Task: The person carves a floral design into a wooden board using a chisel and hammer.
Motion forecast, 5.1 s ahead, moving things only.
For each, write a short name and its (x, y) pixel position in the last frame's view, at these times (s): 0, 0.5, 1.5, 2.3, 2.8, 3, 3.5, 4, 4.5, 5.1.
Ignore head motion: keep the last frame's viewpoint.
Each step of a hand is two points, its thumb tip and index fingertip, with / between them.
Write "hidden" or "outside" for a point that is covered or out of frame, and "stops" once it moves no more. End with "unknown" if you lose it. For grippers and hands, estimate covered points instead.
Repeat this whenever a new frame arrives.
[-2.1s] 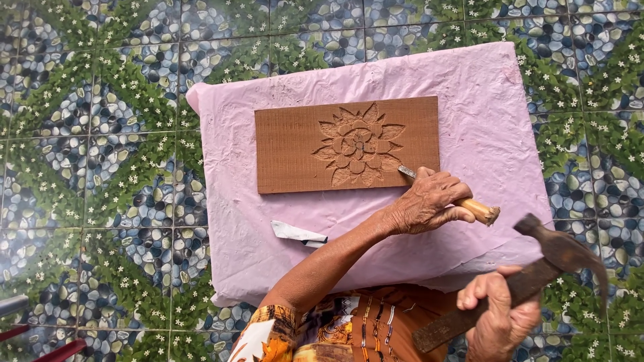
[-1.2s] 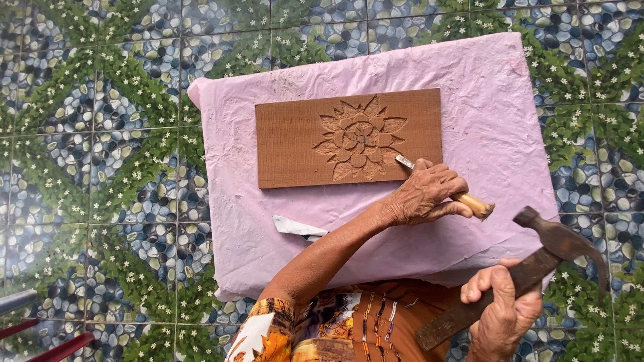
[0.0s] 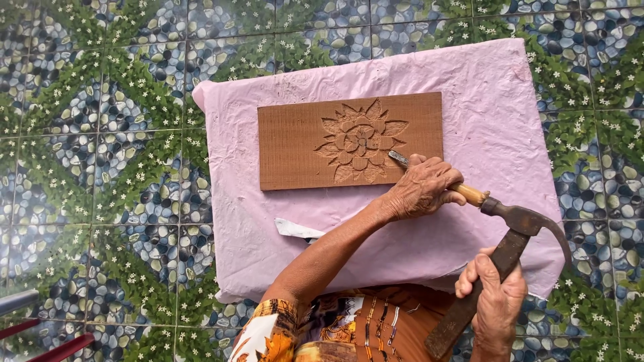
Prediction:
wood-handled chisel: (439, 178) (437, 177) (434, 172) (426, 169) (428, 172) (425, 171) (421, 169) (421, 166) (421, 161) (419, 158)
claw hammer: (496, 267) (508, 264) (511, 258) (490, 254) (502, 258) (500, 260) (491, 256) (504, 258) (494, 243) (486, 240)
left hand: (464, 204)/(454, 185) (462, 203)/(452, 184) (462, 196)/(448, 180) (454, 194)/(441, 176) (455, 198)/(444, 180) (453, 195)/(443, 178) (451, 192)/(437, 176) (450, 188)/(439, 171) (449, 181)/(442, 164) (447, 174)/(439, 160)
right hand: (479, 257)/(485, 253) (496, 251)/(500, 251) (509, 240)/(505, 243) (479, 238)/(476, 241) (493, 245)/(487, 246) (486, 243)/(488, 251) (479, 240)/(477, 243) (496, 242)/(492, 246) (483, 229)/(480, 230) (472, 224)/(474, 225)

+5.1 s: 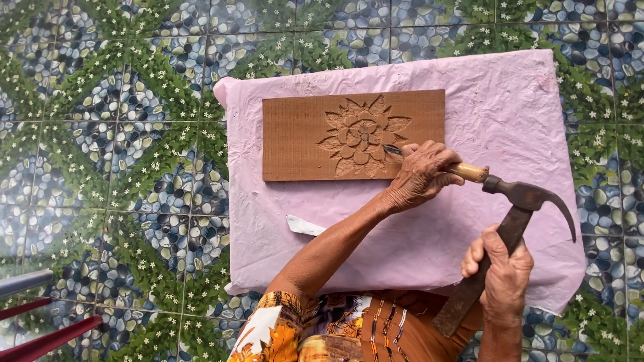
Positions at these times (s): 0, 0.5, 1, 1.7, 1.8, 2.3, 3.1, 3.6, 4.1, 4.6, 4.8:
wood-handled chisel: (437, 163) (430, 157) (362, 110) (344, 127) (344, 129) (340, 134) (337, 146) (339, 149) (324, 155) (345, 152) (349, 153)
claw hammer: (500, 249) (510, 246) (516, 260) (507, 246) (506, 244) (498, 237) (495, 236) (490, 234) (365, 203) (316, 216) (321, 210)
left hand: (464, 181)/(457, 167) (457, 176)/(451, 159) (368, 102)/(361, 91) (354, 122)/(344, 117) (354, 122)/(345, 120) (343, 136)/(333, 125) (340, 142)/(330, 138) (342, 146)/(337, 143) (345, 146)/(337, 139) (346, 149)/(338, 145) (349, 149)/(341, 144)
right hand: (487, 233)/(489, 233) (496, 232)/(500, 234) (505, 245)/(506, 246) (496, 231)/(499, 229) (494, 228)/(498, 228) (482, 223)/(488, 221) (481, 222)/(486, 220) (474, 220)/(480, 218) (352, 222)/(354, 184) (310, 235)/(310, 191) (316, 228)/(320, 184)

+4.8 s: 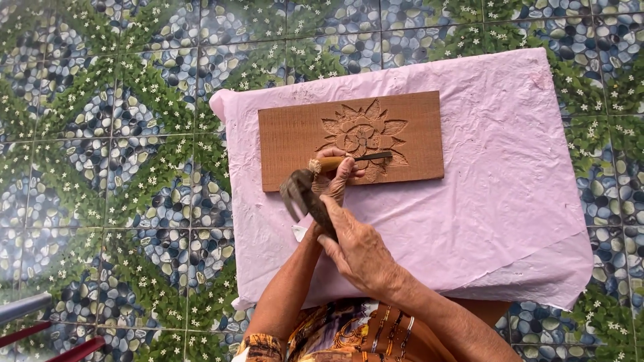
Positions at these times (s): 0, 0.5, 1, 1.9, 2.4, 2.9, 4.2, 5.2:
claw hammer: (327, 221) (328, 226) (333, 228) (334, 238) (346, 218) (331, 231) (331, 231) (343, 224)
left hand: (350, 158)/(342, 153) (355, 162)/(348, 158) (362, 164)/(353, 161) (360, 163)/(352, 159) (355, 158)/(344, 151) (354, 163)/(346, 156) (360, 160)/(348, 153) (364, 163)/(356, 155)
right hand: (323, 239)/(324, 195) (326, 245)/(324, 203) (333, 250)/(332, 207) (337, 256)/(334, 216) (343, 233)/(339, 191) (340, 253)/(330, 207) (336, 248)/(326, 210) (354, 246)/(344, 204)

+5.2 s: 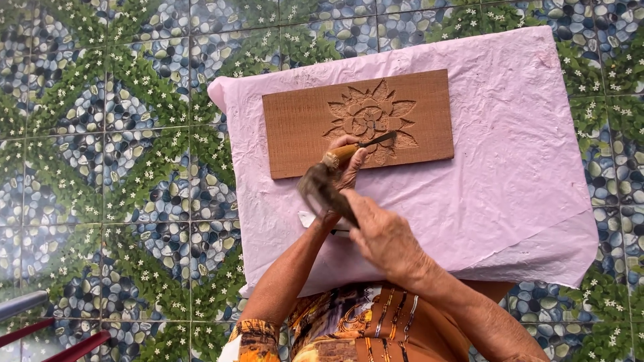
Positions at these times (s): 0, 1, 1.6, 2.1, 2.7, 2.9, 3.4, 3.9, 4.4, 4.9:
wood-handled chisel: (359, 147) (359, 135) (362, 134) (365, 130) (360, 121) (361, 119) (362, 117) (364, 116) (365, 118) (367, 120)
claw hammer: (345, 209) (508, 226) (505, 223) (505, 222) (507, 223) (506, 221) (508, 190) (405, 82) (406, 82) (405, 87)
left hand: (365, 148)/(356, 140) (357, 134)/(351, 128) (360, 131)/(350, 123) (362, 125)/(357, 120) (353, 115)/(347, 110) (362, 118)/(349, 105) (365, 113)/(358, 107) (369, 112)/(364, 107) (367, 116)/(358, 113) (372, 114)/(369, 111)
right hand: (357, 230)/(346, 189) (507, 208)/(502, 197) (503, 204)/(499, 194) (501, 205)/(497, 195) (501, 206)/(497, 196) (501, 205)/(496, 195) (483, 175)/(487, 169) (348, 80)/(361, 72) (354, 81)/(364, 69) (342, 93)/(365, 85)

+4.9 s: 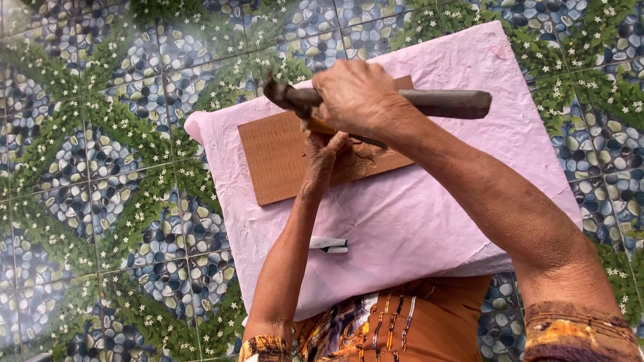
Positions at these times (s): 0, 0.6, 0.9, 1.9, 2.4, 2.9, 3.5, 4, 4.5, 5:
wood-handled chisel: (342, 135) (303, 122) (305, 124) (338, 129) (345, 129) (352, 133) (354, 136) (345, 129) (313, 114) (315, 118)
claw hammer: (370, 101) (351, 109) (355, 101) (358, 94) (370, 92) (371, 97) (374, 104) (375, 103) (365, 102) (364, 99)
right hand: (310, 115)/(331, 104) (308, 116)/(314, 102) (308, 108)/(315, 97) (320, 95)/(322, 82) (327, 92)/(331, 81) (328, 101)/(335, 94) (330, 107)/(334, 98) (335, 105)/(342, 97) (322, 102)/(327, 93) (322, 102)/(327, 90)

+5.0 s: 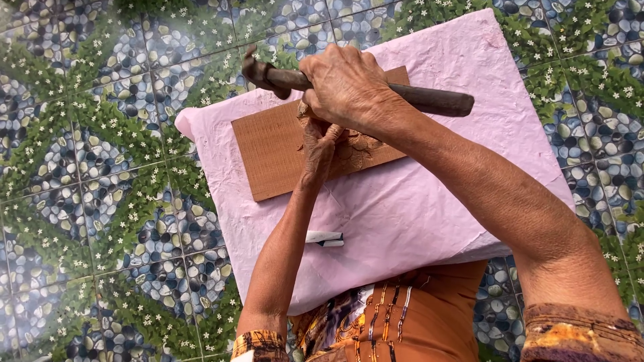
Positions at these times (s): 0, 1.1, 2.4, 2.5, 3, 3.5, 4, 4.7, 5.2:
wood-handled chisel: (306, 111) (301, 111) (309, 114) (311, 111) (344, 125) (337, 126) (305, 139) (292, 150) (286, 153)
claw hammer: (354, 88) (351, 92) (359, 94) (366, 94) (462, 143) (518, 184) stops
left hand: (341, 119)/(333, 110) (334, 119)/(327, 111) (344, 123)/(336, 111) (346, 123)/(338, 114) (348, 118)/(340, 116) (340, 119)/(333, 119) (296, 129)/(296, 128) (285, 141)/(280, 139) (295, 151)/(282, 144)
right hand: (311, 93)/(316, 80) (308, 96)/(313, 83) (318, 97)/(324, 83) (321, 97)/(324, 88) (418, 121)/(435, 113) (478, 170)/(502, 152) (400, 164)/(394, 135) (420, 134)/(403, 137) (485, 148)/(487, 130)

